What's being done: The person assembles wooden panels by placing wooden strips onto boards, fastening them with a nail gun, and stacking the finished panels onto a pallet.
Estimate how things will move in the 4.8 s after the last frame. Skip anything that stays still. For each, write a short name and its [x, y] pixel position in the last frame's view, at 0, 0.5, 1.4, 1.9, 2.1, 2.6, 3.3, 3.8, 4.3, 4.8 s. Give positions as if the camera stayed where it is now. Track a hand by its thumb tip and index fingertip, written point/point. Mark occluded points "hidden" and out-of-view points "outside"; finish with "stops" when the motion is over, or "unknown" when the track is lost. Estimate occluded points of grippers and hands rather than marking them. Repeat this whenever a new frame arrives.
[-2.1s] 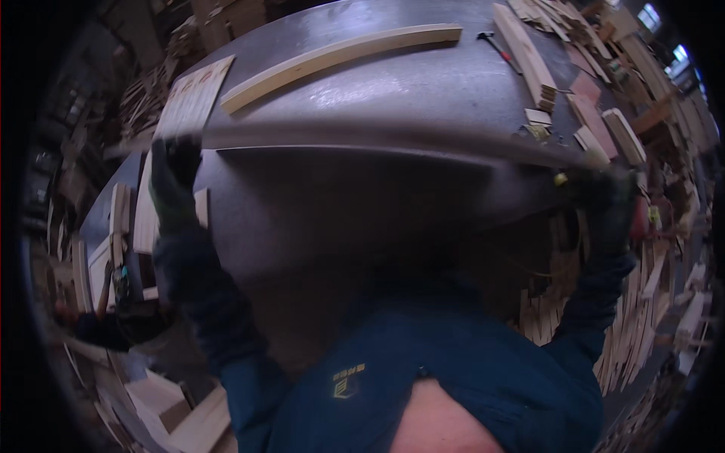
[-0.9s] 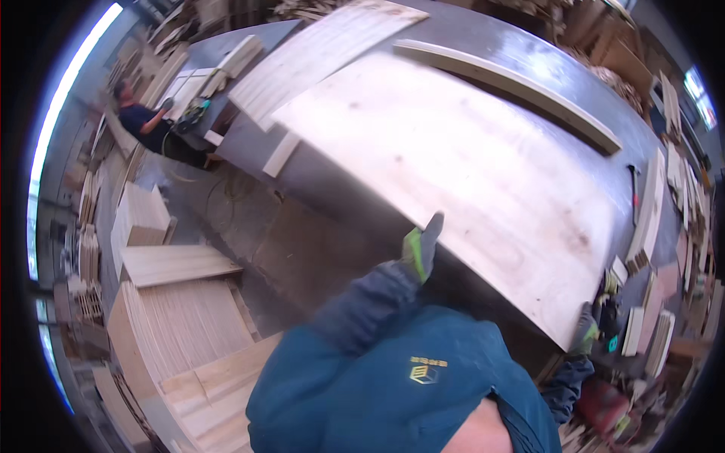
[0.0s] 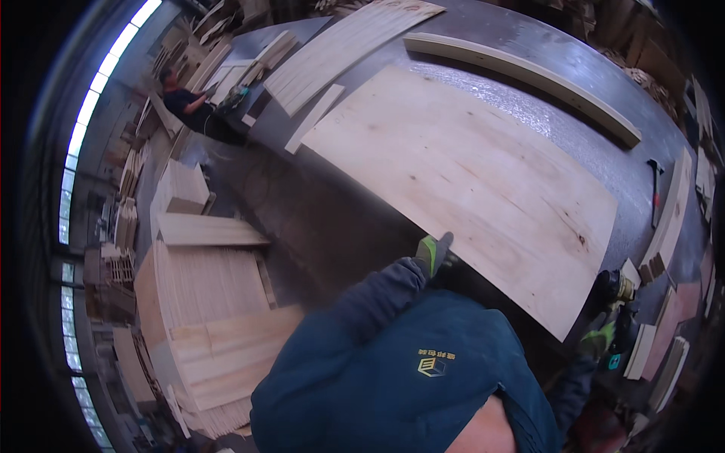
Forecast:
large plywood sheet: [470, 181] [488, 190] [488, 171] [485, 173] [469, 177] [501, 179] stops
long wooden strip: [535, 72] [535, 72] [535, 72] [535, 72] [535, 72] [535, 72] [560, 49] [538, 76] [497, 194] [483, 243]
left hand: [455, 234]/[455, 247] [457, 253]/[455, 258] [440, 218]/[441, 233] [445, 231]/[447, 249] [449, 236]/[451, 254] [463, 164]/[454, 163] [506, 56]/[511, 54] [475, 66]/[462, 72] [422, 158]/[413, 154] [481, 261]/[493, 219]
right hand: [611, 314]/[621, 311] [580, 321]/[579, 319] [569, 293]/[570, 293] [574, 296]/[570, 296] [576, 300]/[578, 301] [545, 253]/[566, 248] [532, 232]/[557, 231] [533, 224]/[557, 225] [606, 323]/[626, 315] [582, 318]/[601, 301]

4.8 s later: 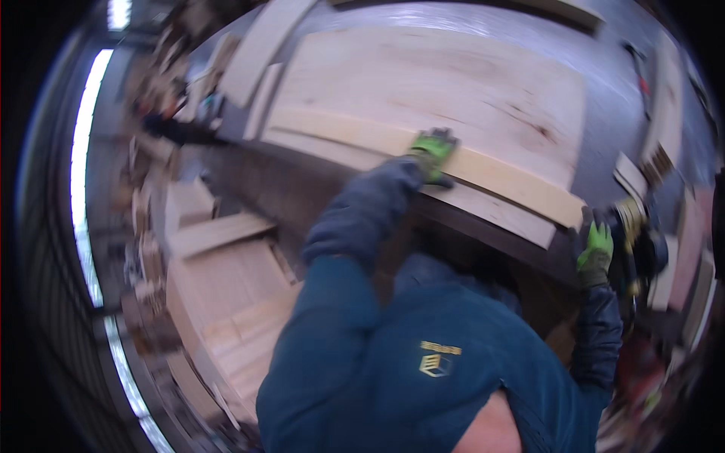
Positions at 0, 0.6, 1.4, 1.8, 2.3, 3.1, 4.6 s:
long wooden strip: [436, 156] [430, 166] [404, 185] [483, 130] [483, 130] [457, 144] [464, 114]
small wooden blocks: [630, 176] [622, 149] [569, 229] [609, 246] [605, 206] [620, 254] [622, 191]
left hand: [456, 183]/[459, 137] [415, 185]/[427, 147] [467, 211]/[470, 180] [588, 230]/[589, 225] [579, 202]/[581, 204] [554, 234]/[577, 193] [558, 190]/[583, 165]
right hand: [584, 231]/[600, 209] [616, 169]/[626, 162] [596, 223]/[589, 216] [633, 263]/[625, 245] [609, 240]/[624, 237] [623, 265]/[631, 257] [623, 204]/[623, 204]

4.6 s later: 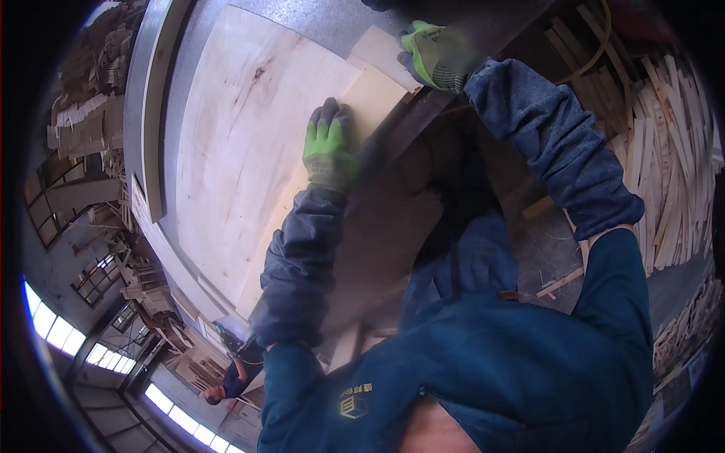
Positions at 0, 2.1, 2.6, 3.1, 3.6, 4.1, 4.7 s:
long wooden strip: [300, 187] [320, 218] [317, 214] [315, 218] [319, 219] [322, 205] [325, 216]
yellow and black nail gun: outside outside outside outside outside outside [447, 103]
small wooden blocks: [385, 57] [422, 65] [418, 79] [428, 87] [439, 85] stops
left hand: [369, 135]/[346, 109] [364, 211]/[325, 179] [409, 152]/[389, 125] [408, 160]/[393, 134] [417, 164]/[402, 135] [414, 150]/[397, 122] [422, 147]/[389, 104]
right hand: [402, 55]/[407, 50] [426, 84]/[451, 47] [423, 104]/[443, 59] [430, 114]/[451, 65] [510, 15]/outside outside [481, 101]/[484, 110]

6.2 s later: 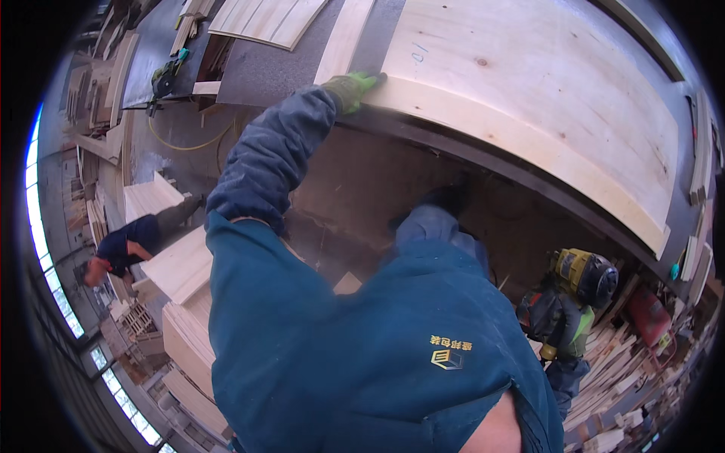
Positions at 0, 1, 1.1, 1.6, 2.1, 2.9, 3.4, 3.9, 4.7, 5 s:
long wooden strip: [544, 147] [546, 145] [545, 152] [551, 169] [541, 144] stops
yellow and black nail gun: [566, 297] [427, 128] [416, 118] [420, 98] [518, 144] [634, 225] [654, 224] [665, 233] [674, 203] [669, 198]
left hand: [357, 103]/[385, 74] [386, 97]/[400, 66] [388, 102]/[404, 71] [389, 111]/[406, 75] [383, 103]/[398, 69] [548, 103]/[557, 89] [566, 133]/[576, 116] [546, 121]/[558, 106] [551, 189]/[571, 159] [558, 187]/[576, 160]
right hand: [569, 298]/[567, 293] [438, 148]/[440, 151] [427, 135]/[431, 138] [427, 116]/[428, 123] [527, 165]/[519, 168] [624, 230]/[617, 228] [644, 232]/[637, 232] [656, 241]/[649, 240] [669, 202]/[677, 194] [656, 218]/[669, 214]

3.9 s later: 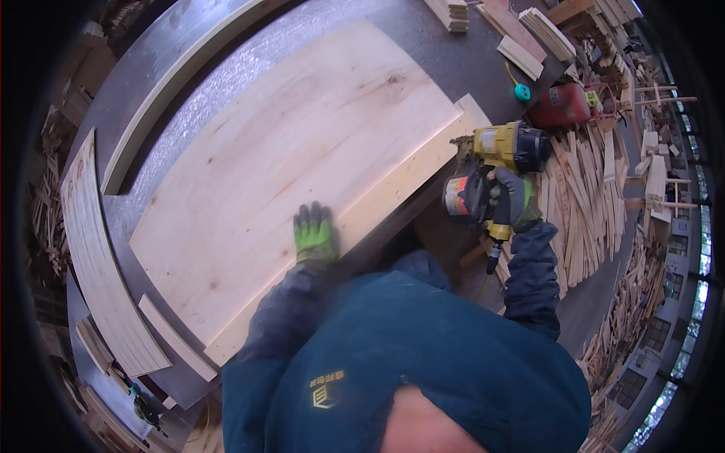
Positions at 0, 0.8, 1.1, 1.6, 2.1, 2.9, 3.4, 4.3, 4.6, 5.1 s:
yellow and black nail gun: [496, 168] [485, 90] [477, 112] stops
short wooden slat: hidden hidden hidden hidden outside outside outside outside outside [248, 344]
short wooden slat: hidden hidden hidden hidden hidden outside outside outside [330, 424] [223, 336]
left hand: [337, 228]/[329, 206] [396, 256]/[380, 221] [398, 247]/[383, 215] [274, 354]/[256, 352] [416, 413]/[411, 420] outside outside outside [370, 434]/[345, 439] [275, 370]/[277, 352]
right hand: [501, 168]/[495, 175] [480, 88]/[478, 71] [486, 125]/[490, 103] [440, 204]/[438, 188] [321, 224]/[316, 216] [365, 362]/[365, 349] [387, 370]/[392, 366] [434, 354]/[434, 346] [442, 312]/[442, 309] [483, 301]/[482, 300]

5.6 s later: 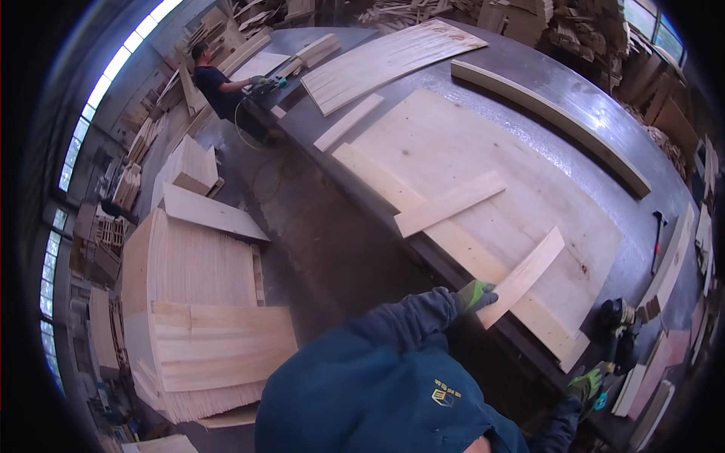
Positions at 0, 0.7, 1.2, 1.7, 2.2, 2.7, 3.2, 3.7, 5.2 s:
yellow and black nail gun: [618, 334] [628, 328] [645, 351] [612, 337] stops
small wooden blocks: [575, 351] [575, 351] [575, 351] [575, 351] [575, 351] [575, 351] [607, 315] [599, 319] [585, 325]
short wooden slat: [521, 277] [559, 322] [596, 300] [612, 248] [574, 278] [590, 274] [597, 266] [591, 279] [580, 280]
left hand: [502, 296]/[505, 292] [534, 335]/[534, 330] [556, 317]/[555, 310] [590, 270]/[582, 260] [575, 297]/[571, 261] [585, 299]/[588, 270] [596, 283]/[599, 254] [599, 289]/[603, 261] [590, 283]/[593, 259]
right hand: [590, 374]/[606, 369] [620, 350]/[629, 332] [624, 366]/[636, 357] [586, 364]/[596, 354] [553, 350]/[568, 345] [562, 339]/[576, 333] [583, 320]/[593, 315] [582, 321]/[591, 315] [585, 298]/[584, 297]

